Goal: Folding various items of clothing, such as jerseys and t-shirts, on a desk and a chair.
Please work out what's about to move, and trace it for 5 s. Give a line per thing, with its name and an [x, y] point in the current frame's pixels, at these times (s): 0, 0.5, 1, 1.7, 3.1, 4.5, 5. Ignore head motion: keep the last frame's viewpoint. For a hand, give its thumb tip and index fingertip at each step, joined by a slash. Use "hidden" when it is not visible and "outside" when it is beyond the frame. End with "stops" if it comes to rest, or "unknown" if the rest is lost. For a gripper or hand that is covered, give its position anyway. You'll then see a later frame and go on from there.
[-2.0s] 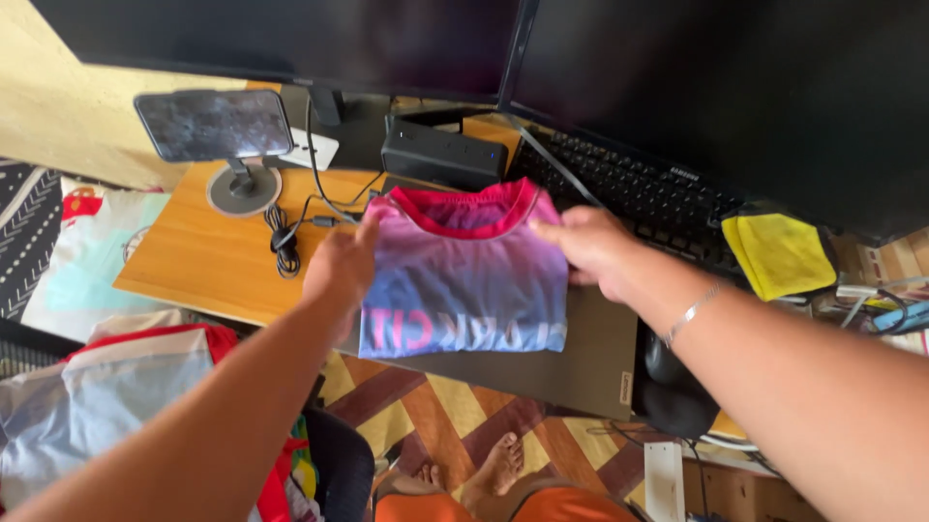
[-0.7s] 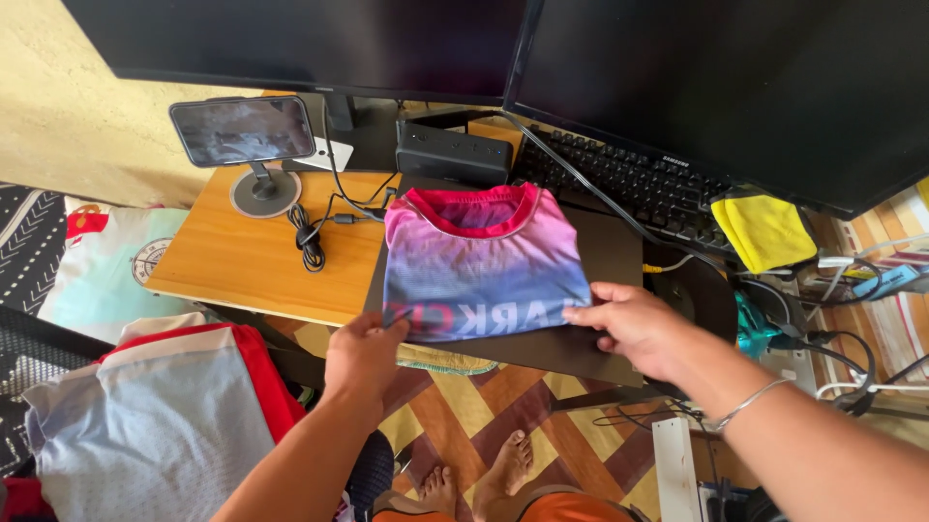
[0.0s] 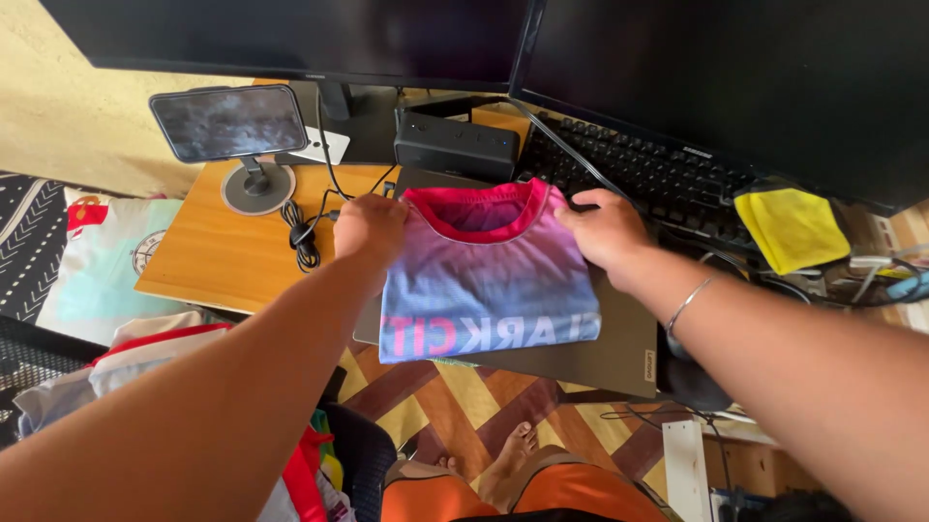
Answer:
pink and blue printed t-shirt: [486, 271] [485, 288] [478, 267] [475, 313] outside outside outside
left hand: [405, 202]/[388, 208] [474, 235]/[452, 190] [417, 282]/[372, 251] [413, 339]/[411, 348] outside outside outside
right hand: [560, 211]/[579, 198] [503, 245]/[513, 196] [540, 268]/[575, 218] [532, 353]/[531, 361] outside outside outside

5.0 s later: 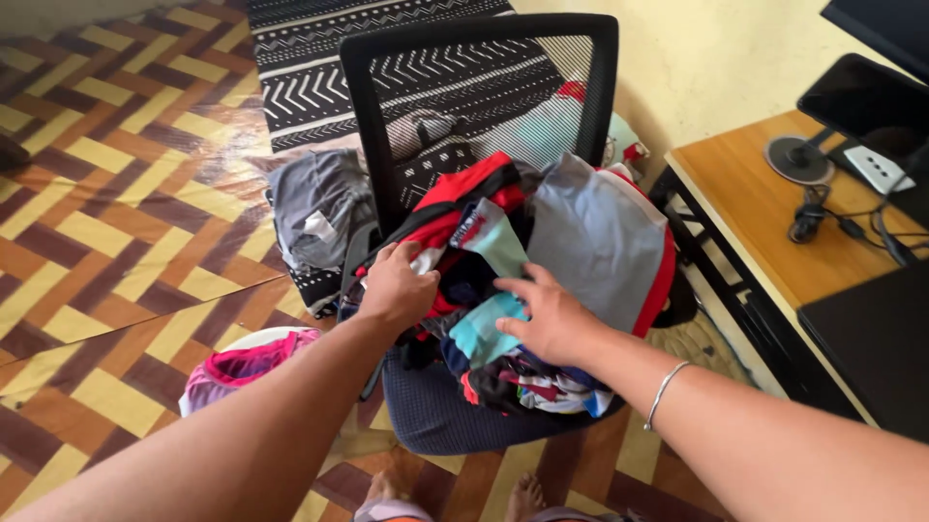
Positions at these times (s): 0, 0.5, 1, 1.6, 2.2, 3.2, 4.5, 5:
red and black sleeveless jersey: [453, 206] [460, 185] [432, 150] [419, 112] [510, 96] [362, 124] [784, 301] [880, 372]
plain red garment: [443, 226] [448, 219] [402, 219] [366, 208] [357, 203] [497, 261] stops
left hand: [433, 273]/[414, 243] [438, 241]/[424, 217] [433, 148]/[433, 143] [470, 141]/[468, 131] [522, 122]/[503, 113] outside outside [823, 14]/outside
right hand: [500, 324]/[501, 281] [522, 296]/[554, 257] [482, 271]/[552, 223] [471, 239]/[502, 217] [563, 138]/[564, 126] [561, 183]/[590, 133] outside outside

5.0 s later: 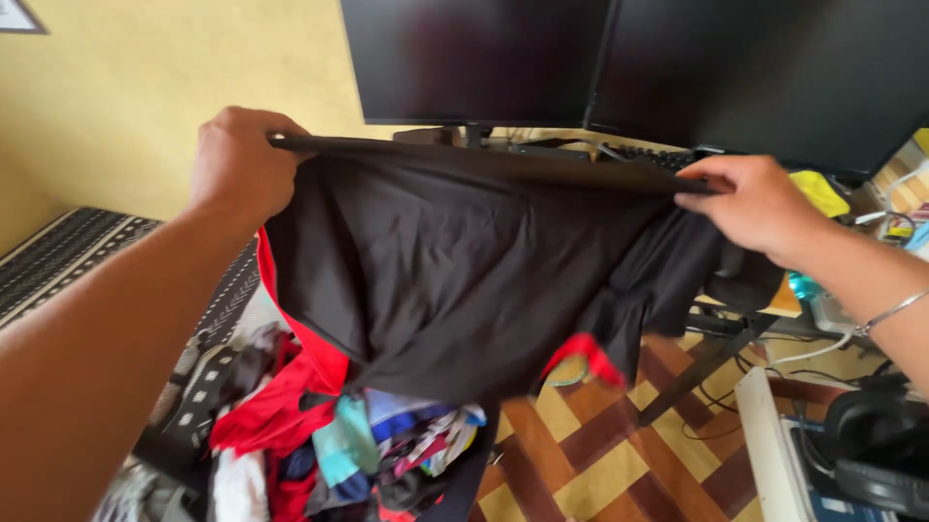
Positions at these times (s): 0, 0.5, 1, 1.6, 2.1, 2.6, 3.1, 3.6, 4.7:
red and black sleeveless jersey: [472, 268] [585, 251] [581, 237] [574, 264] [576, 283] [580, 254] [575, 272] [568, 260] [576, 274]
left hand: [301, 152]/[305, 139] [445, 171]/[431, 149] [450, 149]/[432, 140] [484, 148]/[499, 143] [478, 186]/[479, 187] [486, 158]/[479, 137] [476, 194]/[477, 177] [474, 191]/[479, 170] [431, 228]/[411, 221]
right hand: [680, 201]/[679, 183] [801, 189]/[800, 187] [800, 188]/[788, 190] [730, 219]/[715, 214] [734, 252]/[732, 244] [757, 196]/[740, 189] [675, 210]/[682, 199] [648, 180]/[653, 179] [757, 274]/[758, 277]

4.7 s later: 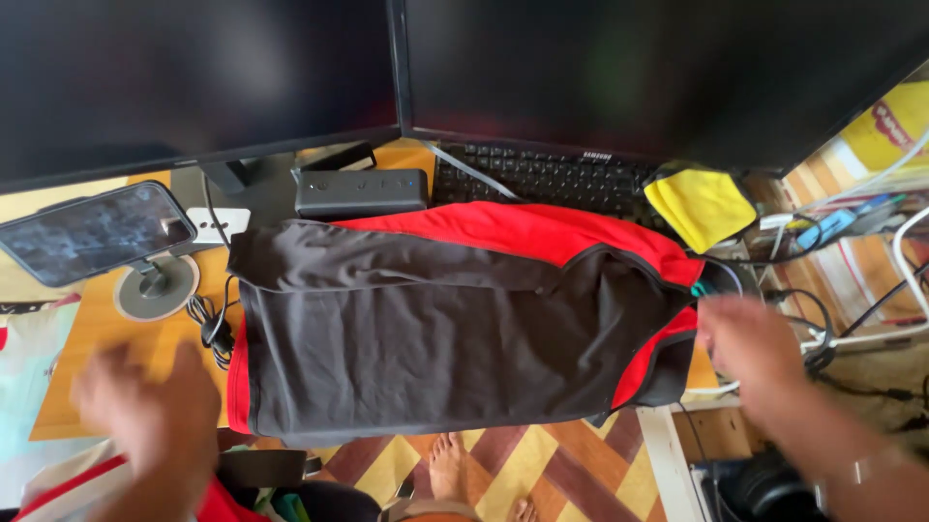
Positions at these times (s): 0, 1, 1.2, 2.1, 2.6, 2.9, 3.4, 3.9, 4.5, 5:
red and black sleeveless jersey: [457, 322] [448, 313] [452, 324] [439, 283] [450, 283] [446, 277] [400, 295] [445, 273] [462, 279] [466, 282]
left hand: [184, 352]/[138, 352] [258, 434]/[264, 442] [235, 453]/[237, 460] [241, 362]/[209, 387] [265, 358]/[253, 364] [237, 358]/[234, 354] [227, 359]/[226, 351] [213, 314]/[204, 350] [243, 291]/[204, 316] [239, 302]/[226, 316]
right hand: [692, 314]/[692, 310] [611, 373]/[613, 400] [593, 402]/[608, 409] [582, 314]/[581, 288] [446, 304]/[436, 278] [333, 336]/[315, 305] [239, 311]/[228, 292] [259, 332]/[228, 316] [367, 355]/[353, 340] [399, 360]/[385, 348]

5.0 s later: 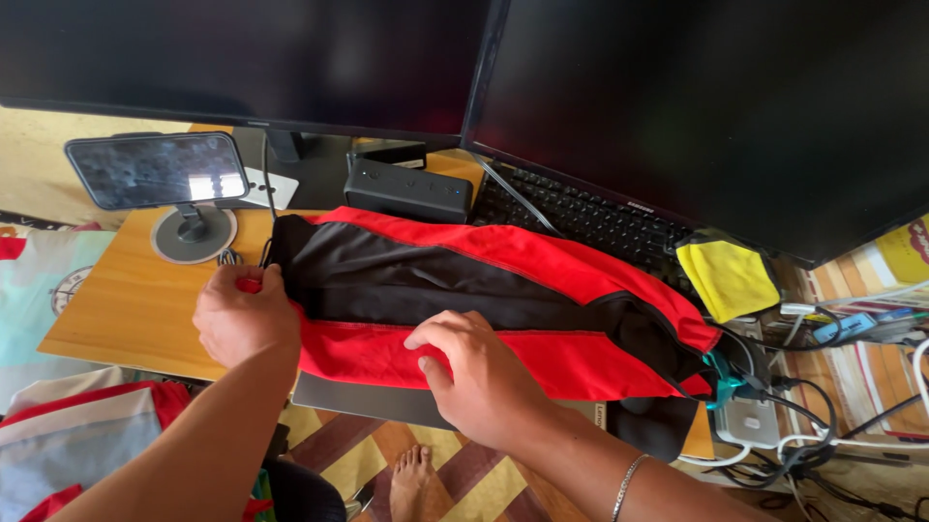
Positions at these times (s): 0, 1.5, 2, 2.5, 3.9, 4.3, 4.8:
red and black sleeveless jersey: [486, 304] [500, 304] [526, 322] [518, 325] [518, 315] [526, 323] [522, 315]
left hand: [275, 269]/[259, 279] [548, 367]/[561, 338] [474, 255]/[473, 221] [459, 240]/[459, 224] [439, 331]/[385, 305] [405, 339]/[382, 322] [567, 431]/[554, 345]
right hand: [426, 362]/[414, 347] [501, 329]/[504, 295] [617, 284]/[605, 275] [584, 281]/[581, 276] [656, 371]/[681, 360] [705, 363]/[725, 372] [724, 348]/[726, 354]

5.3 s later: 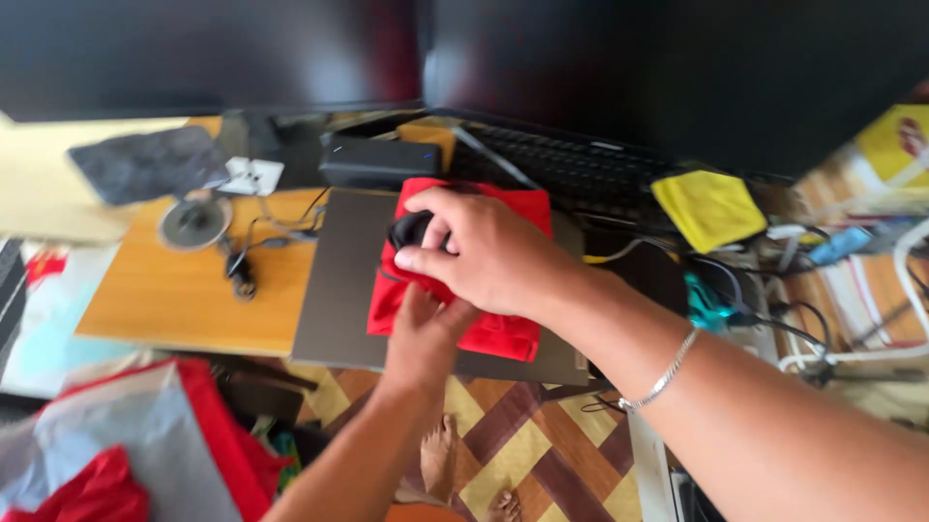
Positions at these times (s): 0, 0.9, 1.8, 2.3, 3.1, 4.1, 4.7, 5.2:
red and black sleeveless jersey: [464, 273] [443, 289] [455, 282] [455, 284] [453, 290] [450, 281] stops
left hand: [471, 292]/[433, 276] [343, 255]/[340, 253] [393, 241]/[393, 236] [440, 282]/[421, 265] [434, 293]/[420, 282] [362, 242]/[379, 237] [383, 244]/[364, 250] [381, 226]/[338, 206]
right hand: [406, 260]/[410, 220] [513, 289]/[528, 261] [496, 224]/[509, 224] [461, 277]/[480, 253] [474, 267]/[496, 256] [487, 208]/[489, 207] [501, 216]/[502, 203] [505, 204]/[510, 159]

